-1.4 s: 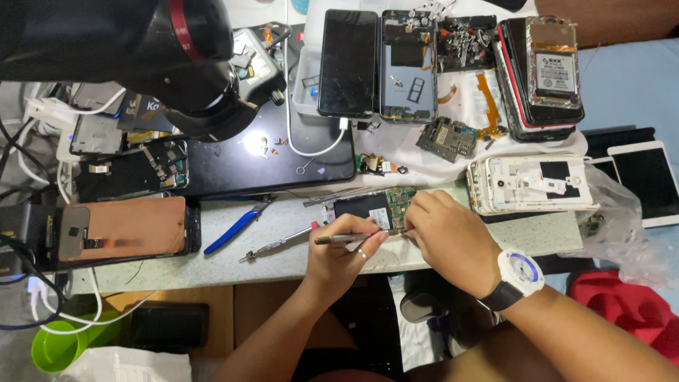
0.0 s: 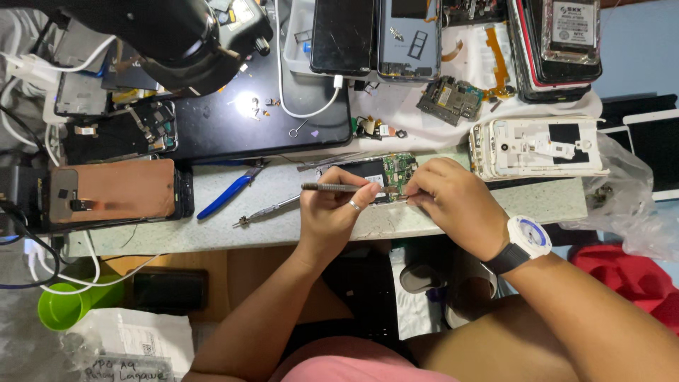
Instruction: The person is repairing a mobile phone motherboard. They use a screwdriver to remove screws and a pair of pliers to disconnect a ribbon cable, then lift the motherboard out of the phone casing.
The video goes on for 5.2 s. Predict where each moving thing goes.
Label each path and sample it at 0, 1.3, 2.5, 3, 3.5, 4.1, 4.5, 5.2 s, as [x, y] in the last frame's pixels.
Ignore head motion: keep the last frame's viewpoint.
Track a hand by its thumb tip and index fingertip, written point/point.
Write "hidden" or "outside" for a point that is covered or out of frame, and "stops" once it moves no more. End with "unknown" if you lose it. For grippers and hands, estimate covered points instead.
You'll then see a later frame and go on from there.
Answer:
slim metal pry knife: [348, 189] [353, 174] [357, 166] [376, 243] [376, 245] [385, 253] stops
left hand: [374, 188]/[366, 189] [382, 180]/[373, 183] [386, 175]/[375, 176] [390, 238]/[389, 227] [387, 242]/[390, 229] [394, 237]/[384, 243] [395, 238]/[383, 246] [399, 232]/[384, 242]

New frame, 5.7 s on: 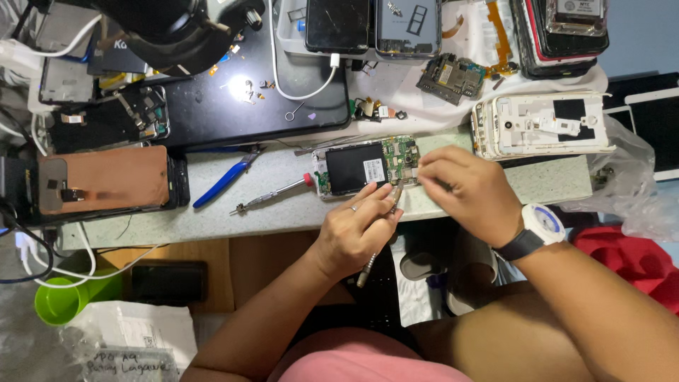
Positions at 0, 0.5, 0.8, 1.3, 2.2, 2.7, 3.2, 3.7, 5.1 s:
slim metal pry knife: [380, 238] [382, 233] [347, 214] [248, 191] [288, 178] [274, 185] [249, 186] [260, 167] [268, 162]
red-capped precision screwdriver: [273, 195] [273, 195] [273, 195] [273, 195] [288, 187] [230, 157] [182, 183] [204, 180] [361, 203]
left hand: [401, 211]/[387, 219] [401, 208]/[388, 214] [384, 205]/[367, 203] [246, 180]/[254, 165] [291, 202]/[286, 184] [229, 153]/[228, 149] [159, 181]/[191, 172] [189, 177]/[209, 172] [363, 209]/[372, 197]
right hand: [422, 180]/[423, 172] [415, 182]/[416, 173] [414, 183]/[415, 176] [414, 183]/[415, 176] [416, 189]/[422, 182] [406, 187]/[407, 176] [297, 180]/[290, 176] [300, 166]/[293, 162] [426, 181]/[421, 164]

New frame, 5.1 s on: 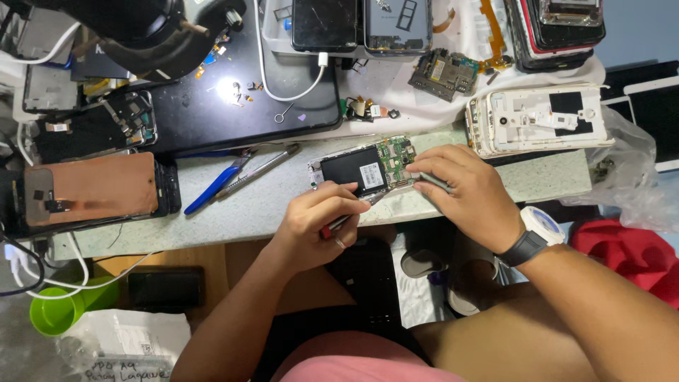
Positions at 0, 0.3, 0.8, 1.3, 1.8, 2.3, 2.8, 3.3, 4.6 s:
red-capped precision screwdriver: [352, 212] [353, 215] [348, 220] [376, 200] [378, 201] [378, 201] [378, 202] [376, 201] [292, 171]
left hand: [355, 218]/[363, 206] [353, 223]/[364, 210] [346, 216]/[362, 205] [357, 215]/[369, 204] [360, 216]/[371, 204] [350, 217]/[370, 203] [357, 220]/[375, 207] [356, 206]/[372, 199] [287, 183]/[293, 170]

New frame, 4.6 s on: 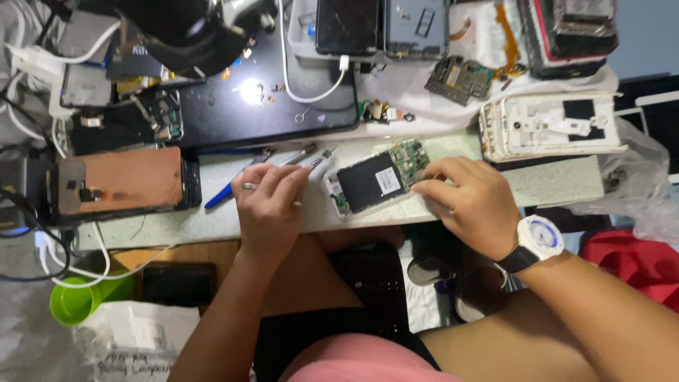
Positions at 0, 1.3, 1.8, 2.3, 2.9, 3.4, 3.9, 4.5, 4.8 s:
green phone motherboard: [410, 162] [410, 164] [407, 162] [407, 160] [384, 170] [386, 169] [383, 173] [385, 162] [409, 158]
red-capped precision screwdriver: [308, 170] [286, 170] stops
left hand: [302, 181]/[308, 169] [372, 205]/[373, 182] [371, 206]/[373, 184] [369, 207]/[372, 185] [387, 177]/[370, 177] [394, 171]/[372, 166] [382, 170]/[356, 132] [382, 163]/[364, 144] [384, 189]/[381, 182]
right hand: [428, 198]/[419, 188] [426, 179]/[424, 158] [410, 158]/[408, 129] [423, 146]/[408, 132] [418, 160]/[399, 140] [420, 163]/[404, 141] [418, 164]/[404, 148] [392, 194]/[393, 146] [411, 174]/[407, 140]

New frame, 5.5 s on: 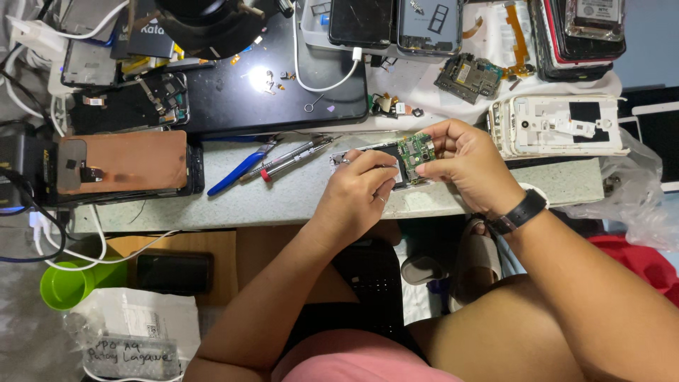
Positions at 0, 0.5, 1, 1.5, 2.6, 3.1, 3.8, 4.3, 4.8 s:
left hand: [391, 183]/[396, 175] [389, 186]/[400, 164] [391, 191]/[402, 164] [394, 193]/[399, 179] [327, 187]/[338, 174] [293, 168]/[294, 156] [294, 169]/[304, 151] [287, 173]/[292, 156] [252, 176]/[247, 164]
right hand: [420, 168]/[420, 140] [409, 158]/[416, 137] [408, 159]/[414, 144] [401, 161]/[405, 147] [413, 159]/[415, 128] [412, 163]/[413, 134] [412, 163]/[414, 133] [423, 163]/[420, 133] [429, 159]/[425, 132]

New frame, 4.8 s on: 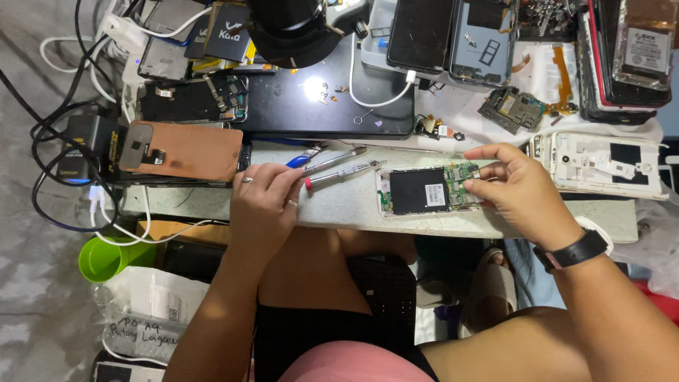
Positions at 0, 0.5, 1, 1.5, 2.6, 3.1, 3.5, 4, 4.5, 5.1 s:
blue-handled cutting pliers: [295, 162] [296, 161] [301, 168] [288, 147] [410, 235] [421, 177] [429, 185] [436, 196] [429, 191] [430, 199]
left hand: [300, 183]/[298, 171] [283, 183]/[287, 160] [289, 178]/[300, 158] [276, 162]/[277, 140] [408, 260]/[396, 235] [419, 206]/[424, 193] [420, 207]/[425, 192] [417, 210]/[414, 204] [417, 209]/[417, 201] [412, 215]/[409, 212]

